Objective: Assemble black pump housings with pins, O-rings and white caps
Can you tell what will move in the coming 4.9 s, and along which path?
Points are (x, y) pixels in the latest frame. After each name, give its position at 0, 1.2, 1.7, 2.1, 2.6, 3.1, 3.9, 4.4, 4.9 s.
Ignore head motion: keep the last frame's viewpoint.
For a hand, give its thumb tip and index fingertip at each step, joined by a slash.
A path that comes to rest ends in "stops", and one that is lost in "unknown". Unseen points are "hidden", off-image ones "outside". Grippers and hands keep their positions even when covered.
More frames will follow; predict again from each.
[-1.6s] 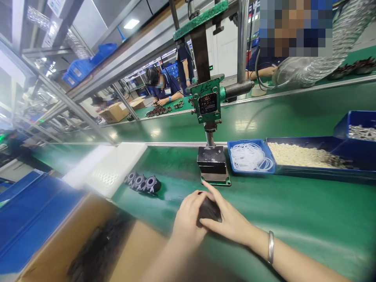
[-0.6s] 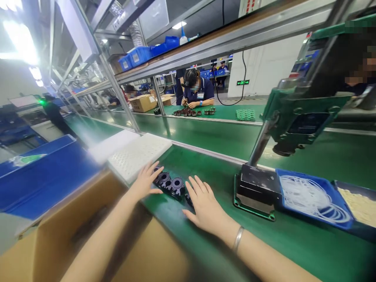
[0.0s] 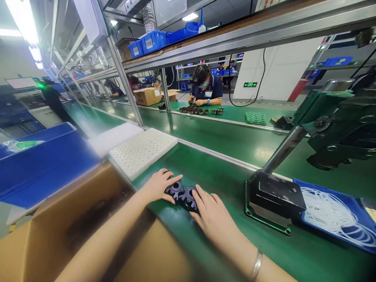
black pump housing: (175, 190) (196, 193) stops
black pump housing: (190, 199) (215, 204) (215, 204) (215, 204) (215, 204) (215, 204) (215, 204) (219, 215) (213, 217)
black pump housing: hidden hidden hidden (135, 210) (197, 247) (263, 254) (266, 259) (255, 245) (233, 227)
left hand: (159, 206)/(166, 178) (134, 185)/(130, 169) (136, 223)/(135, 219) (122, 215)/(123, 212) (177, 265)/(178, 239) (204, 260)/(205, 245) (257, 280)/(257, 239) (201, 227)/(220, 207) (204, 234)/(213, 205)
right hand: (177, 213)/(177, 194) (186, 256)/(175, 236) unknown

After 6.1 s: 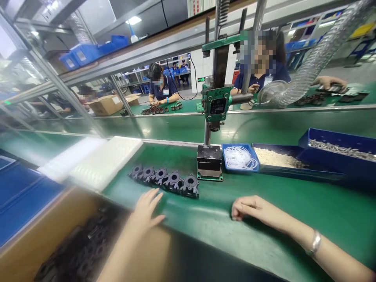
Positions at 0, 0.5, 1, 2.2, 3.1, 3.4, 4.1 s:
black pump housing: (149, 175) hidden hidden hidden (146, 174) (147, 174) (143, 170)
black pump housing: (175, 182) (175, 182) (175, 182) (161, 179) (169, 177) stops
black pump housing: (190, 186) (190, 186) (190, 186) (173, 182) (183, 181) stops
left hand: (146, 215)/(147, 197) (149, 190)/(151, 171) (153, 193)/(158, 169) (151, 193)/(150, 169) (135, 189)/(133, 165) (136, 187)/(136, 166) (127, 185)/(126, 164)

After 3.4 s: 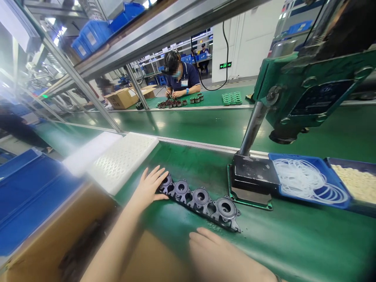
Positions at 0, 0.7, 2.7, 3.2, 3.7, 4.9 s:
black pump housing: hidden (154, 179) (144, 172) stops
black pump housing: (166, 185) (160, 178) stops
left hand: (153, 201)/(153, 174) (142, 195)/(142, 170) unknown
right hand: (178, 266)/(175, 260) (178, 266)/(176, 264) (187, 281)/(170, 268) (131, 251)/(118, 248) (120, 236)/(124, 247) (128, 238)/(128, 243)

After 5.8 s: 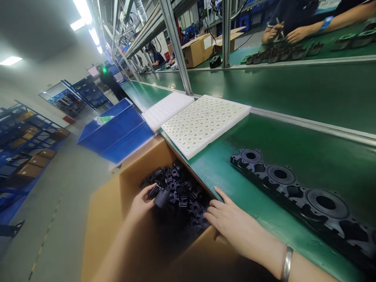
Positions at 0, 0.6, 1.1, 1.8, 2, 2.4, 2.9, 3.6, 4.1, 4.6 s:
black pump housing: (154, 193) (202, 215) (217, 206) (234, 178) (235, 176) (240, 177) (240, 177) (240, 177) (244, 182) (238, 182)
black pump housing: (163, 200) (186, 206) (187, 197) (181, 195) (183, 196) (202, 214) (249, 226) (260, 199) (266, 203) (258, 204)
left hand: (142, 199)/(141, 187) (168, 212)/(166, 205) (173, 210)/(162, 204) (169, 206)/(160, 197) (171, 208)/(162, 199) (177, 225)/(177, 221) (179, 234)/(182, 228) (202, 221)/(205, 199) (240, 225)/(218, 184) (230, 211)/(219, 182)
right hand: (200, 229)/(193, 224) (178, 216)/(193, 216) (194, 213)/(197, 203) (209, 186)/(205, 175) (211, 184)/(208, 172) (180, 230)/(181, 202) (221, 237)/(219, 225) (229, 204)/(238, 193) (247, 238)/(237, 216) (243, 235)/(232, 212)

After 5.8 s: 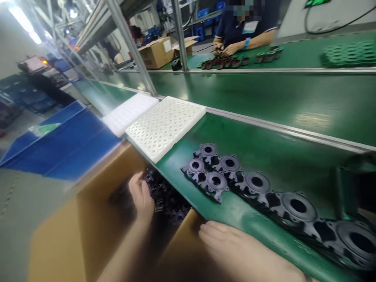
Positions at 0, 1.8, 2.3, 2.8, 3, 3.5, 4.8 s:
black pump housing: hidden hidden hidden (205, 247) outside (259, 228) (260, 225)
black pump housing: hidden hidden hidden (172, 267) outside outside outside
right hand: (198, 258)/(184, 246) (192, 254)/(197, 256) (193, 257)/(197, 257) outside/(198, 212) (237, 258)/(210, 236) (230, 239)/(221, 216) outside/(210, 247)

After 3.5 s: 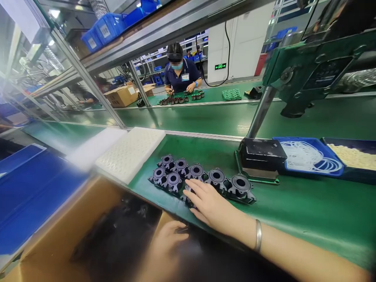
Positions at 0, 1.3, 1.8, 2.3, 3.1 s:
black pump housing: (189, 243) (190, 242) (178, 233) (194, 222) (219, 206)
left hand: (165, 250)/(174, 241) (162, 244)/(165, 231) (156, 232)/(160, 222) (170, 254)/(176, 245) (178, 263)/(188, 260)
right hand: (178, 208)/(169, 194) (171, 265)/(165, 218) (173, 281)/(163, 225) (177, 269)/(168, 262) (195, 214)/(191, 199)

